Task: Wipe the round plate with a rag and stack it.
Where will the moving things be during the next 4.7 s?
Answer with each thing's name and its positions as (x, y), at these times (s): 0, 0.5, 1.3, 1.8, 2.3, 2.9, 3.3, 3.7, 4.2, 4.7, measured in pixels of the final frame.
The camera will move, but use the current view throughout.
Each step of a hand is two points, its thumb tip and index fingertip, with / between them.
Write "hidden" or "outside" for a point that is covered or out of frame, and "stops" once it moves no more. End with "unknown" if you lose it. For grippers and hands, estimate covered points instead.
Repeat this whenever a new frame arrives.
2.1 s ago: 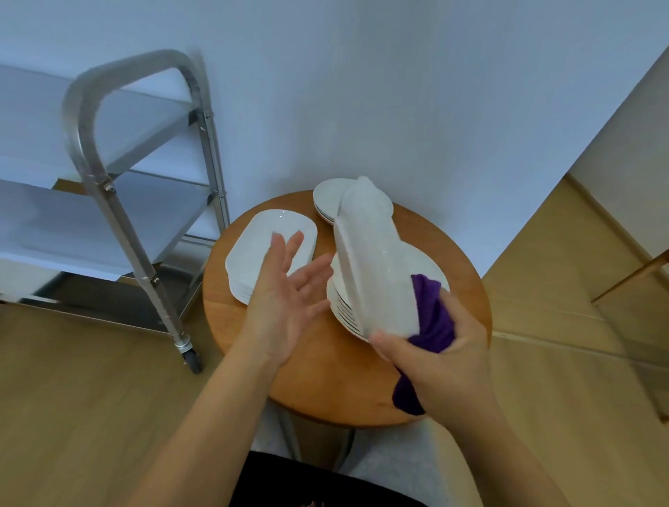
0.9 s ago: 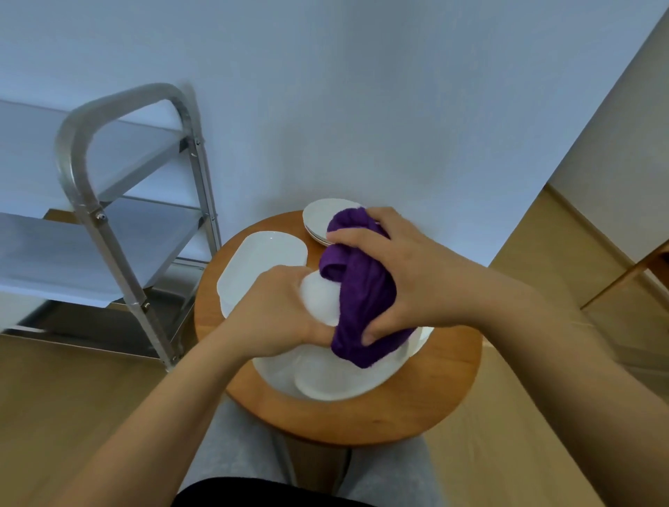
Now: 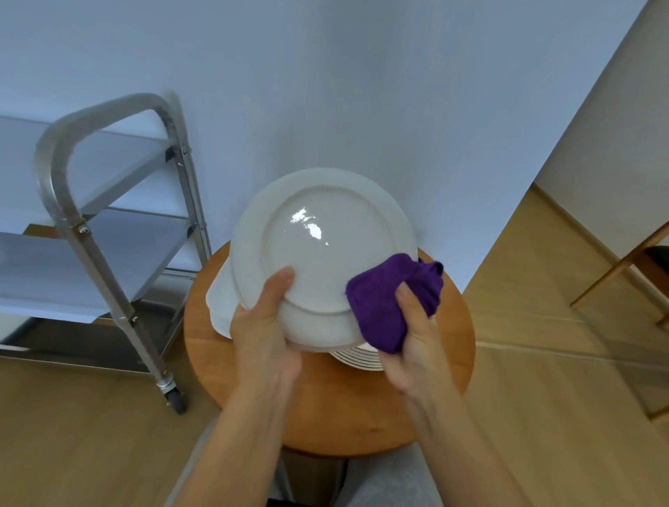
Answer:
purple rag: (389, 298) (434, 289) (391, 269) (370, 341) (421, 303) (433, 347) (453, 330) (423, 319) (409, 300) (374, 258)
white round plate: (322, 258) (350, 316) (345, 301) (331, 301) (370, 281) (378, 295) (369, 302) (369, 298) (369, 280) (369, 280)
left hand: (301, 278)/(278, 260) (287, 259)/(308, 261) (326, 278)/(332, 265) (282, 275)/(283, 257) (396, 324)/(378, 330) (317, 298)/(315, 314) (312, 299)/(314, 312) (319, 294)/(316, 298) (332, 269)/(317, 254) (315, 228)/(312, 239)
right hand: (398, 294)/(383, 264) (431, 277)/(422, 261) (375, 267)/(409, 222) (371, 355)/(364, 327) (427, 244)/(414, 251) (421, 315)/(435, 312) (447, 307)/(474, 305) (420, 296)/(444, 291) (404, 277)/(420, 271) (368, 236)/(381, 231)

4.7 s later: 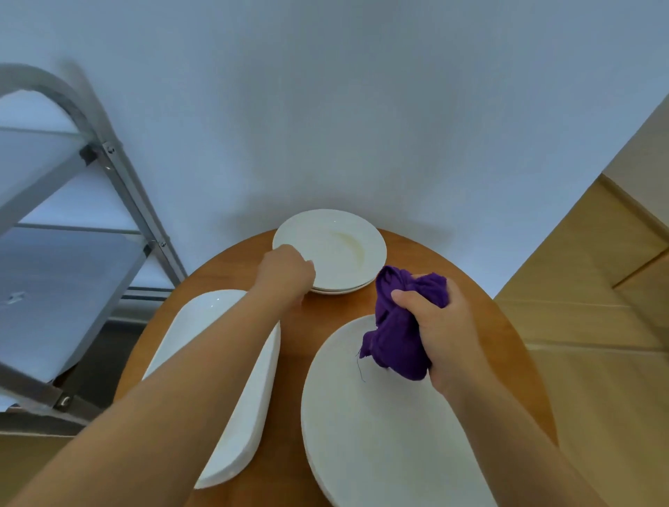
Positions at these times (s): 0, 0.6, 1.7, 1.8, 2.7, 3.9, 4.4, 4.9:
purple rag: (400, 324) (403, 320) outside outside outside outside outside outside
white round plate: (330, 248) (327, 243) outside outside outside outside outside outside
left hand: (304, 260)/(300, 279) (286, 255)/(283, 252) outside outside outside outside outside outside
right hand: (387, 288)/(408, 274) (389, 288)/(409, 275) outside outside outside/(377, 447) outside outside/(338, 486) outside

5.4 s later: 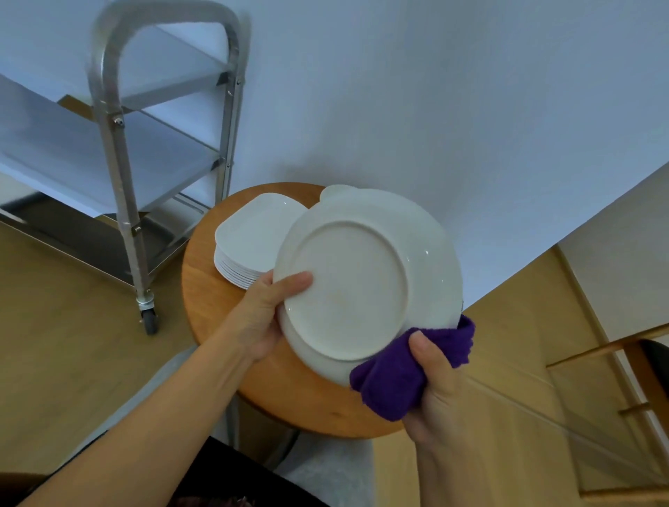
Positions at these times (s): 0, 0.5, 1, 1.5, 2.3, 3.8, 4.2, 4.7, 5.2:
purple rag: (402, 368) (433, 251) (430, 257) (447, 284) (437, 312) (402, 311) (416, 298) (437, 319) (495, 342)
white round plate: (366, 285) (349, 297) (359, 291) (363, 274) (360, 273) (346, 279) (346, 278) (379, 263) (401, 291)
left hand: (320, 281)/(324, 263) (365, 290)/(332, 255) (372, 296)/(345, 251) (361, 271)/(325, 217) (338, 204)/(345, 209) (323, 231)/(327, 223) (323, 232)/(330, 219) (403, 315)/(389, 296) (372, 252)/(338, 222)
right hand: (405, 340)/(399, 303) (393, 288)/(438, 191) (386, 308)/(415, 191) (437, 274)/(446, 246) (446, 285)/(431, 274) (380, 318)/(401, 266) (422, 276)/(437, 252) (476, 294)/(443, 285) (460, 320)/(478, 311)

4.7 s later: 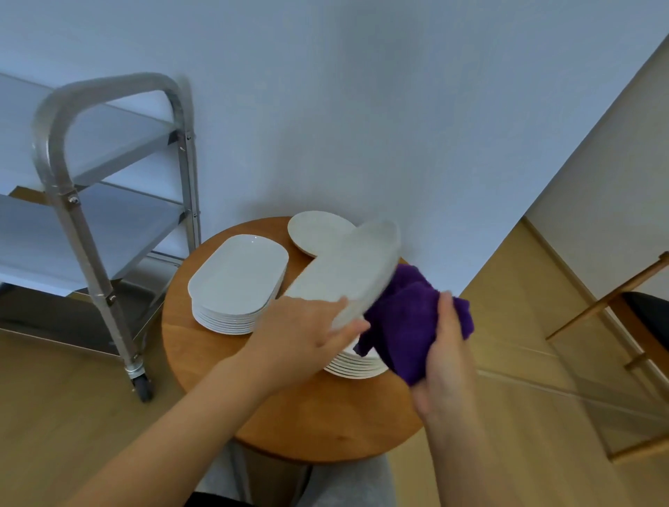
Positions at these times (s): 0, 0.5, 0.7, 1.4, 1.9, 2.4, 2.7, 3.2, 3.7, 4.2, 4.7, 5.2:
purple rag: (408, 322) (470, 330) (460, 327) (447, 307) (426, 283) (390, 226) (385, 250) (406, 262) (428, 345) (439, 371) (348, 364) (269, 368)
white round plate: (350, 280) (381, 300) (375, 304) (351, 308) (350, 333) stops
white round plate: (320, 231) (320, 231) (320, 231) (320, 231) (320, 231) (329, 225) (329, 229) (354, 201) (361, 278) (324, 357) (337, 382) (321, 359)
left hand: (370, 327)/(359, 311) (337, 273)/(302, 250) (317, 291)/(318, 291) (302, 285)/(297, 276) (315, 270)/(300, 275) (317, 244)/(308, 250) (307, 254)/(303, 248) (321, 225)/(316, 221) (325, 312)/(314, 295) (265, 324)/(270, 312) (280, 342)/(299, 330) (250, 319)/(279, 317)
right hand: (434, 291)/(409, 288) (434, 317)/(448, 305) (428, 318)/(444, 307) (425, 308)/(444, 295) (412, 280)/(426, 272) (379, 221)/(396, 212) (375, 244)/(389, 236) (400, 241)/(407, 245) (401, 328)/(416, 319) (417, 360)/(430, 345) (330, 327)/(380, 292) (254, 364)/(268, 309)

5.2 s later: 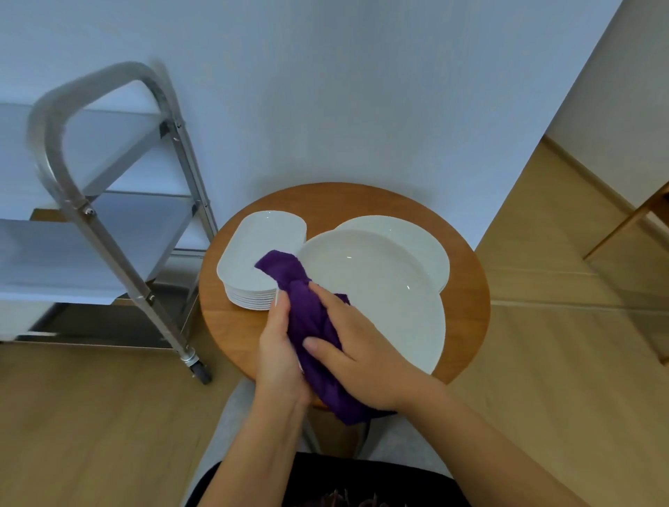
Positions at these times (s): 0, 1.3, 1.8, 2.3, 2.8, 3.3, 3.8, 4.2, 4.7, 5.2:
purple rag: (314, 332) (369, 323) (322, 311) (417, 314) (435, 192) (428, 256) (407, 276) (451, 288) (377, 322) (322, 270)
white round plate: (364, 314) (332, 292) (344, 269) (357, 250) (340, 273) (342, 273) (351, 211) (358, 266) (345, 248) (320, 250)
left hand: (284, 290)/(312, 283) (271, 259)/(276, 245) (306, 245)/(297, 232) (309, 251)/(310, 243) (340, 270)/(309, 237) (345, 282)/(317, 230) (333, 216)/(298, 201) (305, 220)/(323, 219) (327, 247)/(315, 242) (285, 242)/(296, 231)
right hand: (298, 331)/(300, 278) (352, 317)/(379, 261) (304, 338)/(317, 272) (409, 283)/(395, 239) (387, 212)/(400, 161) (369, 243)/(366, 144) (429, 199)/(432, 200) (425, 209)/(420, 211) (391, 251)/(414, 223) (291, 253)/(290, 210)

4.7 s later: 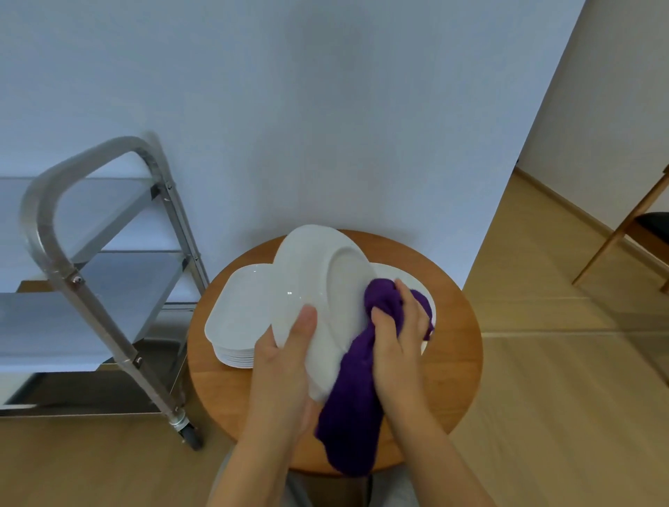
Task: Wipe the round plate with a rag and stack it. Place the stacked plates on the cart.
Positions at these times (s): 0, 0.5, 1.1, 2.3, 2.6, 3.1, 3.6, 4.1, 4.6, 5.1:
purple rag: (361, 382) (295, 343) (383, 341) (455, 316) (449, 343) (443, 352) stops
white round plate: (324, 308) (301, 311) (329, 289) (374, 304) (373, 306) (368, 309) (371, 310) (367, 308) (363, 305) (363, 302)
left hand: (305, 310)/(296, 303) (266, 305)/(277, 293) (321, 310)/(324, 281) (410, 343)/(416, 319) (409, 348)/(411, 325) (364, 302)/(350, 274) (330, 308)/(304, 301) (323, 303)/(314, 298) (304, 288)/(313, 284) (314, 285)/(326, 281)
right hand: (372, 303)/(392, 273) (269, 320)/(269, 276) (387, 278)/(381, 265) (454, 280)/(469, 274) (428, 307)/(427, 301) (416, 298)/(419, 278) (418, 270)/(414, 270) (404, 281)/(394, 285) (417, 286)/(396, 290) (405, 278)/(389, 282)

